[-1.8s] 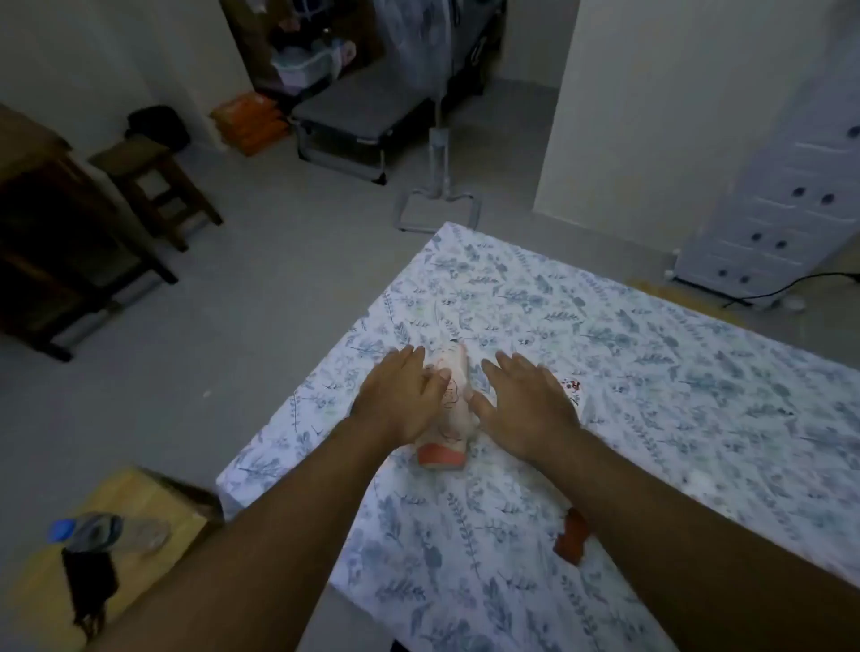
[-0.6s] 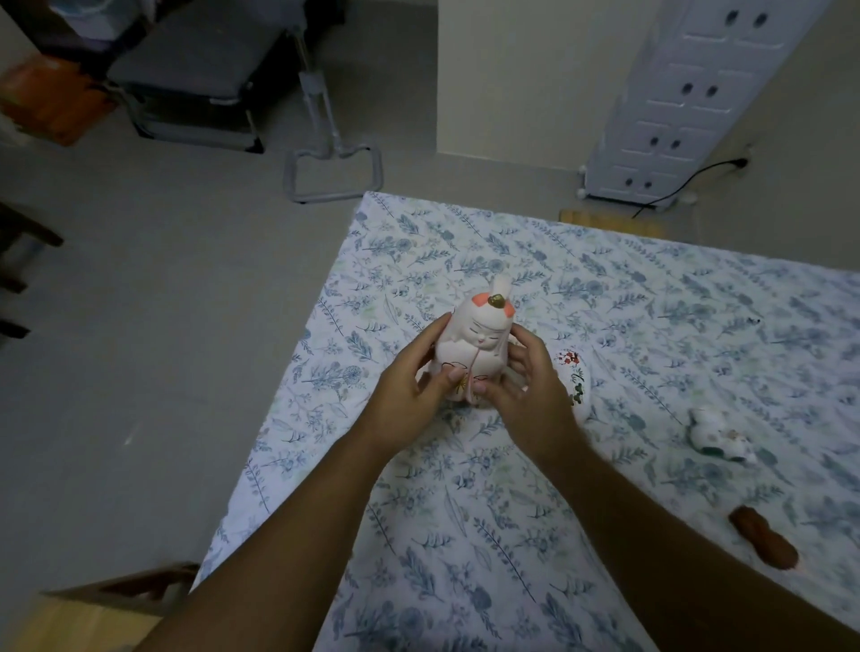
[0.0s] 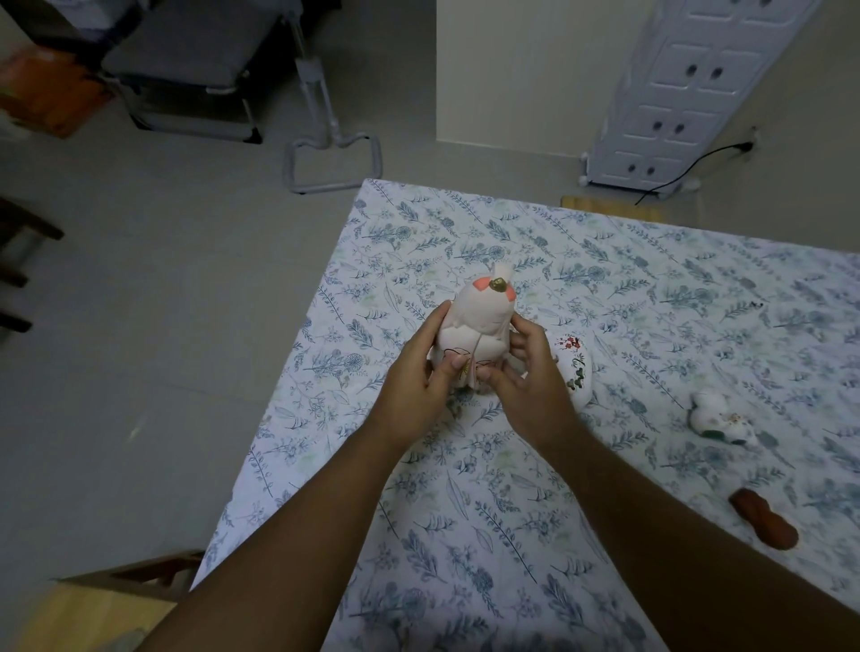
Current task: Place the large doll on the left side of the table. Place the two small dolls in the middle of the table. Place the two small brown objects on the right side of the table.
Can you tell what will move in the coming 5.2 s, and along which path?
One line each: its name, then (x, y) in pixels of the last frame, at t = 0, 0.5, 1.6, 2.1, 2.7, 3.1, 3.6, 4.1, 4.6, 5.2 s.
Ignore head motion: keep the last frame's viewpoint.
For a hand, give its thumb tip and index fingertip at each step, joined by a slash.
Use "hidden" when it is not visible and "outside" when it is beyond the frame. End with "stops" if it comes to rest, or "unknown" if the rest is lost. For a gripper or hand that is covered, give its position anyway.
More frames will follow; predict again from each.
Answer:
white rabbit figurine with purple ribbon: (574, 368) (574, 368) (602, 362) (630, 387) (650, 385) (620, 382) stops
tiny white rabbit figurine: (720, 418) (720, 418) (712, 412) (694, 400) stops
small brown wooden figure: (606, 502) (606, 502) (606, 502) (606, 502) (606, 502) (610, 497) (617, 491) (697, 495) (790, 420) (774, 424)
small brown wooden figure: (763, 519) (763, 519) (763, 519) (763, 519) (763, 519) (765, 522) (766, 525) (843, 515) (845, 443) (839, 436)
left hand: (463, 347)/(451, 303) (486, 388)/(455, 339) (638, 390)/(587, 340) (630, 405)/(628, 369) (653, 406)/(648, 349) (664, 490)/(642, 433) (648, 513)/(630, 488) (731, 513)/(726, 488) (810, 439)/(812, 423) (805, 442)/(797, 430)
right hand: (482, 377)/(501, 319) (527, 383)/(541, 338) (702, 422)/(711, 392) (683, 415)/(688, 393) (687, 422)/(695, 386) (744, 482)/(760, 448) (749, 541)/(767, 524) (823, 509)/outside (839, 462)/(839, 425) (824, 450)/(834, 420)

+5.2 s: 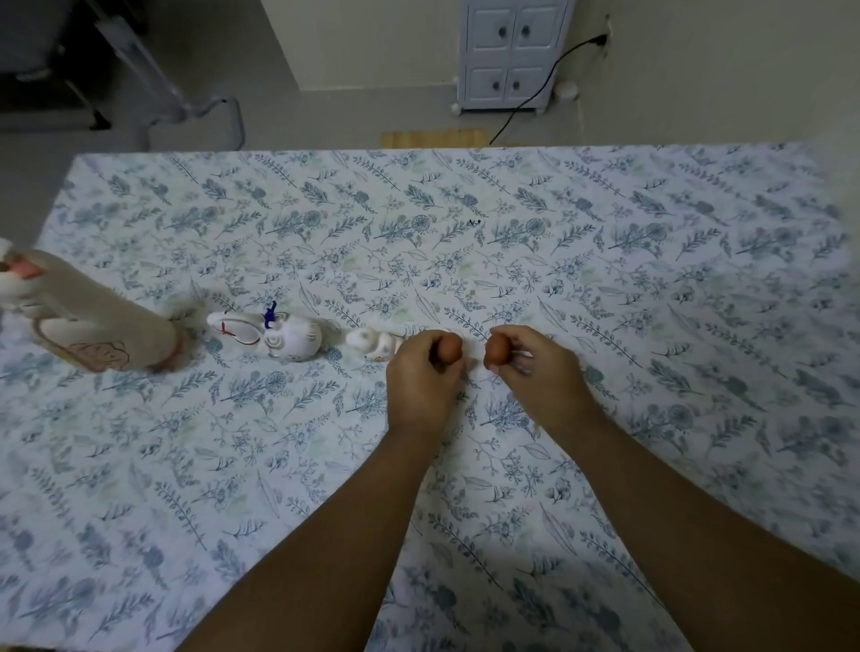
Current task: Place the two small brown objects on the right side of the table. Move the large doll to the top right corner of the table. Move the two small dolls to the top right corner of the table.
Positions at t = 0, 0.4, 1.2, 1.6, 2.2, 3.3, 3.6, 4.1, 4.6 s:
large cream ceramic doll: (83, 319) (83, 319) (83, 319) (74, 311) (53, 204) outside outside outside outside
left hand: (472, 362)/(457, 352) (472, 370)/(454, 353) (47, 384)/(3, 339) (28, 336)/outside outside outside outside (705, 211)/(693, 184) (316, 320)/(299, 268)
right hand: (493, 366)/(490, 335) (485, 377)/(498, 332) (101, 383)/(131, 306) (90, 362)/(82, 305) outside/(71, 146) (847, 221)/outside (838, 224)/outside (742, 242)/(802, 212) (364, 343)/(385, 295)

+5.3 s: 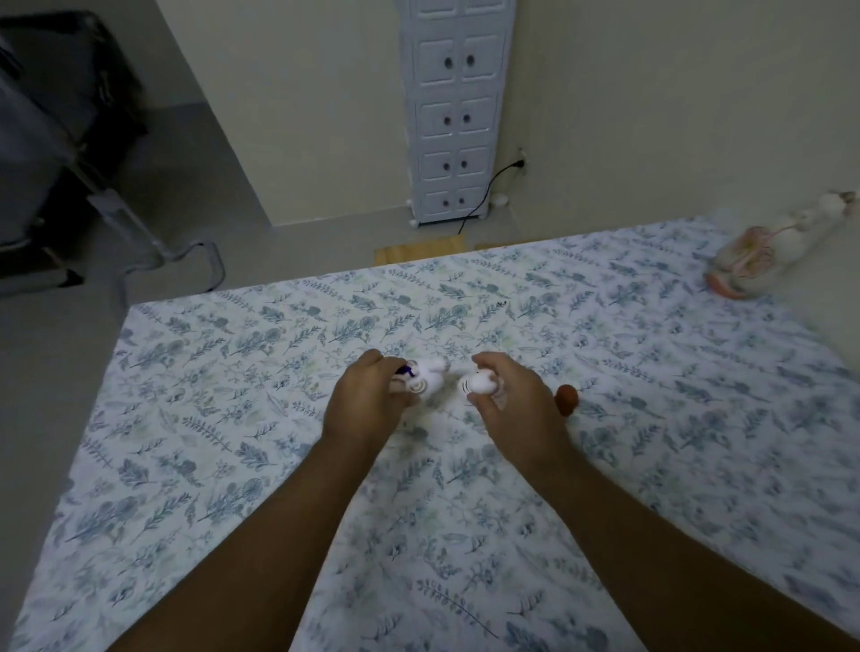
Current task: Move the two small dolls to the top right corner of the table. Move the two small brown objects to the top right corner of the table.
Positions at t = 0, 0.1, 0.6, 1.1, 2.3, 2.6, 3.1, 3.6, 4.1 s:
white rabbit figurine with purple ribbon: (418, 378) (479, 345) (752, 316) (795, 317) (777, 326) stops
tiny white rabbit figurine: (480, 384) (542, 362) (793, 360) (806, 372) (794, 376) stops
small brown wooden figure: (536, 404) (536, 404) (536, 404) (536, 404) (536, 404) (531, 404) (690, 419) (858, 428) (849, 427)
small brown wooden figure: (564, 401) (564, 401) (564, 401) (564, 401) (566, 399) (566, 399) (758, 444) outside outside
left hand: (426, 391)/(416, 371) (478, 363)/(467, 344) (752, 334)/(735, 312) (794, 337)/(771, 311) (585, 403)/(561, 359) (538, 419)/(533, 397) (687, 434)/(701, 410) (859, 442)/outside (854, 447)/outside
right hand: (483, 392)/(483, 360) (534, 372)/(536, 344) (786, 361)/(799, 340) (787, 374)/(808, 357) (618, 415)/(624, 371) (558, 420)/(559, 390) (736, 450)/(758, 433) outside outside

